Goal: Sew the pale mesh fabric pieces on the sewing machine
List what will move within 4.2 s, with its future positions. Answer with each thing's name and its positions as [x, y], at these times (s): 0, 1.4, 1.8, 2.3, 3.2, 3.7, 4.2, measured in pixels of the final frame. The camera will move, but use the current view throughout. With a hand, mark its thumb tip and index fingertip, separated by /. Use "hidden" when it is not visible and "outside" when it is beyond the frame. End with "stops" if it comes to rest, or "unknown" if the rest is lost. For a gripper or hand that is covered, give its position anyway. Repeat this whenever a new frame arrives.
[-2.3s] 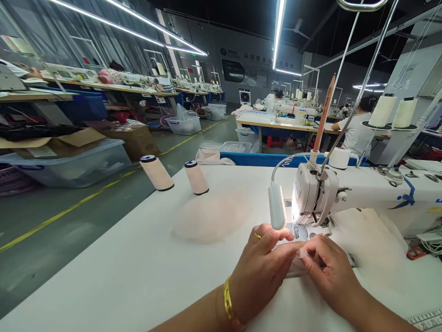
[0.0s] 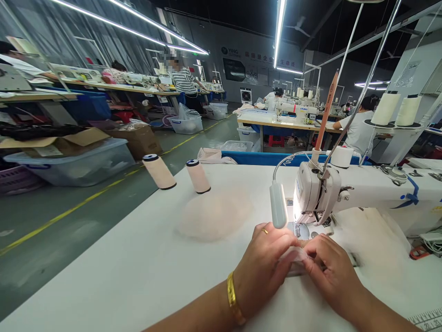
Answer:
left hand: [290, 248]/[300, 252] [285, 245]/[295, 254] [285, 244]/[295, 256] [285, 245]/[294, 256] [286, 246]/[295, 257] [288, 247]/[294, 260] [288, 249]/[307, 248]

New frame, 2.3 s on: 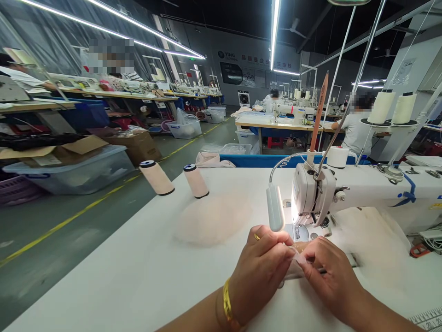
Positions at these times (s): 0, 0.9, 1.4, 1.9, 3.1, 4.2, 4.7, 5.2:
pale pink mesh fabric piece: [295, 281] [295, 282] [296, 282] [298, 284] [298, 285] [298, 286] [297, 286] [299, 291]
left hand: [283, 248]/[292, 259] [284, 249]/[293, 260] [285, 250]/[292, 263] [286, 252]/[305, 250] [286, 254]/[297, 261] [287, 260]/[305, 250] [285, 254]/[293, 263] [288, 253]/[298, 262]

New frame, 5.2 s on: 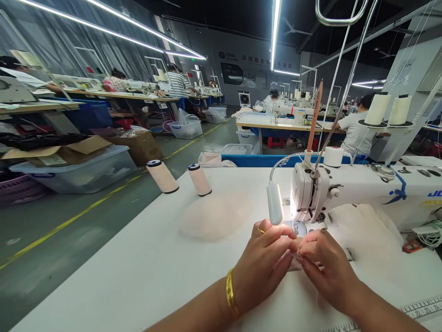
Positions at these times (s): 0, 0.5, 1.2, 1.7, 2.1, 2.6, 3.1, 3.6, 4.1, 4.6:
pale pink mesh fabric piece: [296, 279] [316, 307] [301, 277] [303, 273] [305, 270] [307, 268] [301, 253] [305, 236] [299, 260] [298, 251]
left hand: [285, 246]/[295, 254] [312, 283]/[304, 296] [294, 252]/[289, 270] [296, 253]/[296, 258] [295, 257]/[297, 248] [297, 256]/[298, 248] [289, 254]/[297, 255] [293, 241]/[294, 249] [292, 256]/[296, 265] [291, 249]/[293, 256]
right hand: [304, 255]/[297, 261] [313, 276]/[318, 283] [308, 247]/[305, 256] [308, 246]/[295, 251] [313, 241]/[298, 240] [312, 238]/[296, 233] [299, 275]/[304, 269] [309, 236]/[307, 248] [301, 275]/[312, 274] [303, 263]/[301, 260]

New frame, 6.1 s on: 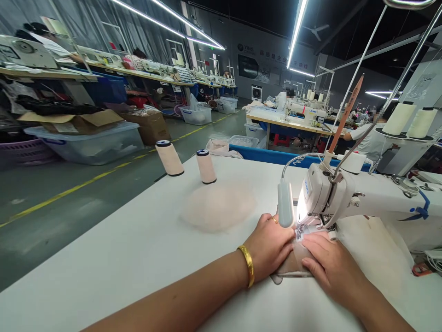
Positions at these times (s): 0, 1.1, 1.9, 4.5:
pale pink mesh fabric piece: [301, 247] [302, 261] [304, 258] [182, 214]
right hand: [307, 257]/[301, 256] [312, 261]/[301, 266] [313, 252]/[300, 250] [228, 174]/[232, 182]

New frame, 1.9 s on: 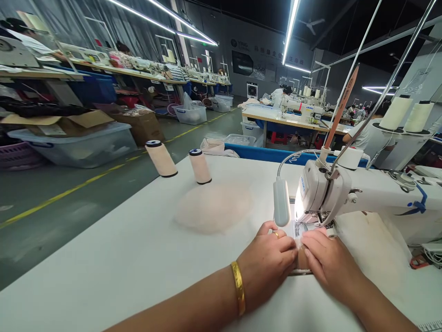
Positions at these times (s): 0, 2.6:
pale pink mesh fabric piece: [302, 256] [173, 216]
left hand: [293, 254]/[292, 265] [175, 183]/[176, 192]
right hand: [311, 249]/[298, 248] [222, 174]/[227, 181]

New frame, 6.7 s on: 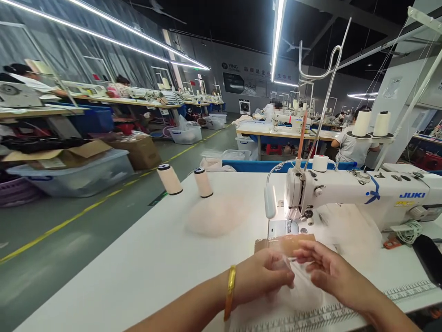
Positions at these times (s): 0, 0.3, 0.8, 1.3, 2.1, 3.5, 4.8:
pale pink mesh fabric piece: [297, 284] [288, 279] [284, 271] [286, 271] [286, 269] [287, 272] [291, 267]
left hand: [298, 278]/[289, 286] [299, 264]/[279, 266] [290, 251]/[281, 258] [294, 249]/[287, 261] [289, 244]/[282, 249] [287, 247]/[280, 256] [282, 246]/[284, 253]
right hand: [306, 276]/[297, 254] [288, 263]/[300, 262] [285, 255]/[289, 247] [286, 250]/[291, 251] [288, 244]/[290, 249] [290, 243]/[293, 250] [297, 238]/[289, 239]

